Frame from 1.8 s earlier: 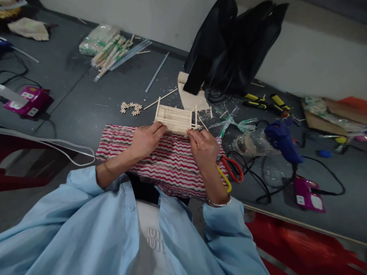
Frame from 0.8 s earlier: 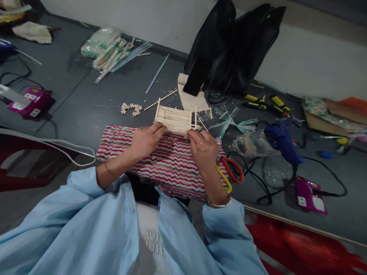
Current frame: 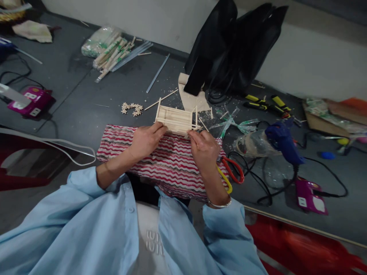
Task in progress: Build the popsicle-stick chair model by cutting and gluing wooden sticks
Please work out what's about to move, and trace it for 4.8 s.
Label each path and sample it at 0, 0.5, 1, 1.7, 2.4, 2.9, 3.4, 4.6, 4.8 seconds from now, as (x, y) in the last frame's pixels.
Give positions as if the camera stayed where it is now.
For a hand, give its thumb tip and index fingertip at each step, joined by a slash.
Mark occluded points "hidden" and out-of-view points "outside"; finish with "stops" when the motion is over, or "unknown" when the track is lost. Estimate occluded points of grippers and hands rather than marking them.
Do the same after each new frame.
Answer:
red and yellow handled scissors: (228, 170) (228, 170) (228, 170) (228, 170) (228, 170) (228, 170) (228, 170) (218, 163) (218, 164)
flat wooden popsicle stick: (177, 132) (177, 132) (178, 132) (178, 134) (175, 144) (172, 147) (173, 147) stops
left hand: (159, 131)/(166, 128) (159, 131)/(166, 129) (160, 132)/(166, 128) (165, 139)/(171, 137) (177, 145)/(174, 146) (177, 143)/(172, 147) (180, 144)/(170, 150) (181, 140)/(175, 147) (181, 142)/(174, 148)
right hand: (191, 135)/(186, 132) (191, 135)/(186, 131) (191, 135)/(187, 131) (188, 138)/(186, 137) (174, 149)/(173, 152) (172, 153)/(173, 154) (171, 155)/(171, 156) (218, 171)/(223, 161) (219, 171)/(221, 158)

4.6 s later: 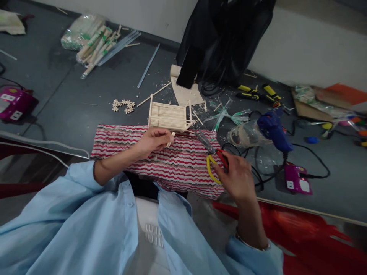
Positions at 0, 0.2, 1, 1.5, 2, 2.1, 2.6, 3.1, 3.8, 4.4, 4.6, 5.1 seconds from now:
red and yellow handled scissors: (213, 155) (214, 156) (198, 167) (189, 164) (188, 163) (188, 163) (186, 161) (187, 158) (187, 158) (186, 160) (186, 158) (211, 161)
flat wooden popsicle stick: (171, 140) (171, 141) (173, 147) (172, 150) (172, 150) (172, 150) (171, 150) (174, 145) (173, 147) (175, 146) stops
left hand: (176, 136)/(170, 143) (175, 138)/(170, 144) (178, 152)/(171, 154) (175, 154)/(175, 156) (176, 154)/(176, 156) (175, 154)/(176, 157) (173, 153)/(177, 155) (175, 147)/(177, 150) (174, 149)/(174, 154) (176, 153)/(179, 155) (176, 152)/(179, 154) (181, 147)/(175, 153)
right hand: (213, 163)/(218, 152) (215, 163)/(216, 150) (197, 171)/(188, 155) (190, 167)/(179, 154) (186, 167)/(179, 153) (185, 166)/(179, 153) (187, 165)/(178, 157) (188, 161)/(181, 153) (187, 163)/(180, 153) (187, 162)/(181, 149) (188, 162)/(182, 152) (207, 163)/(204, 152)

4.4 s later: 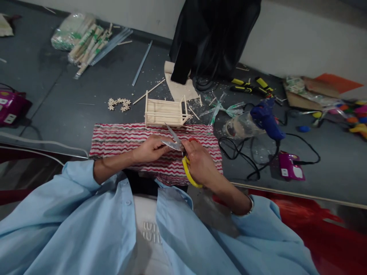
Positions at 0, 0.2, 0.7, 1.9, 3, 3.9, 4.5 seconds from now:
red and yellow handled scissors: (184, 153) (184, 151) (208, 153) (213, 148) (194, 157) (189, 155) (188, 155)
left hand: (174, 147)/(177, 149) (174, 146)/(177, 149) (178, 140)/(173, 147) (177, 137)/(172, 139) (175, 139)/(172, 138) (172, 147)/(172, 142) (170, 150)/(172, 143)
right hand: (185, 156)/(179, 144) (186, 156)/(180, 146) (205, 156)/(202, 145) (213, 152)/(217, 140) (197, 162)/(193, 144) (184, 159)/(184, 146) (183, 159)/(184, 148)

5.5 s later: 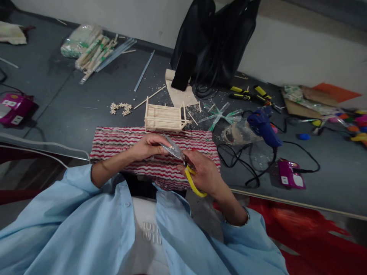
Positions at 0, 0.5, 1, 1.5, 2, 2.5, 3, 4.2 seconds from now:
red and yellow handled scissors: (186, 163) (185, 161) (185, 160) (185, 161) (185, 163) (185, 161) (207, 157) (215, 160)
flat wooden popsicle stick: (170, 147) (170, 148) (170, 149) (170, 149) (170, 145) (170, 141) (169, 138) (170, 137)
left hand: (170, 153)/(172, 150) (171, 154)/(173, 150) (170, 153)/(171, 150) (171, 154)/(171, 151) (171, 154)/(172, 152) (172, 152)/(171, 151) (172, 140)/(171, 141) (158, 136)/(158, 134)
right hand: (180, 165)/(179, 154) (177, 165)/(178, 152) (178, 166)/(178, 151) (178, 165)/(178, 151) (179, 164)/(177, 155) (182, 161)/(178, 153) (206, 163)/(206, 151) (178, 140)/(175, 139)

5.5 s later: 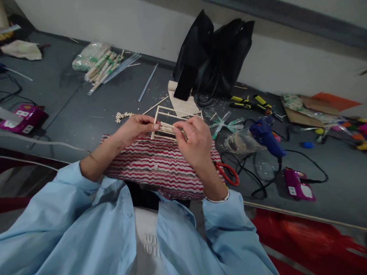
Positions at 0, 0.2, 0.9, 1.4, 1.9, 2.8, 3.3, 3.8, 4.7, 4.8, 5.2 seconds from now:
flat wooden popsicle stick: (167, 125) (165, 125) (168, 126) (176, 130) stops
right hand: (175, 126)/(173, 127) (172, 126)/(170, 128) (178, 123)/(174, 124) (197, 133)/(194, 131) (194, 134)/(191, 133) stops

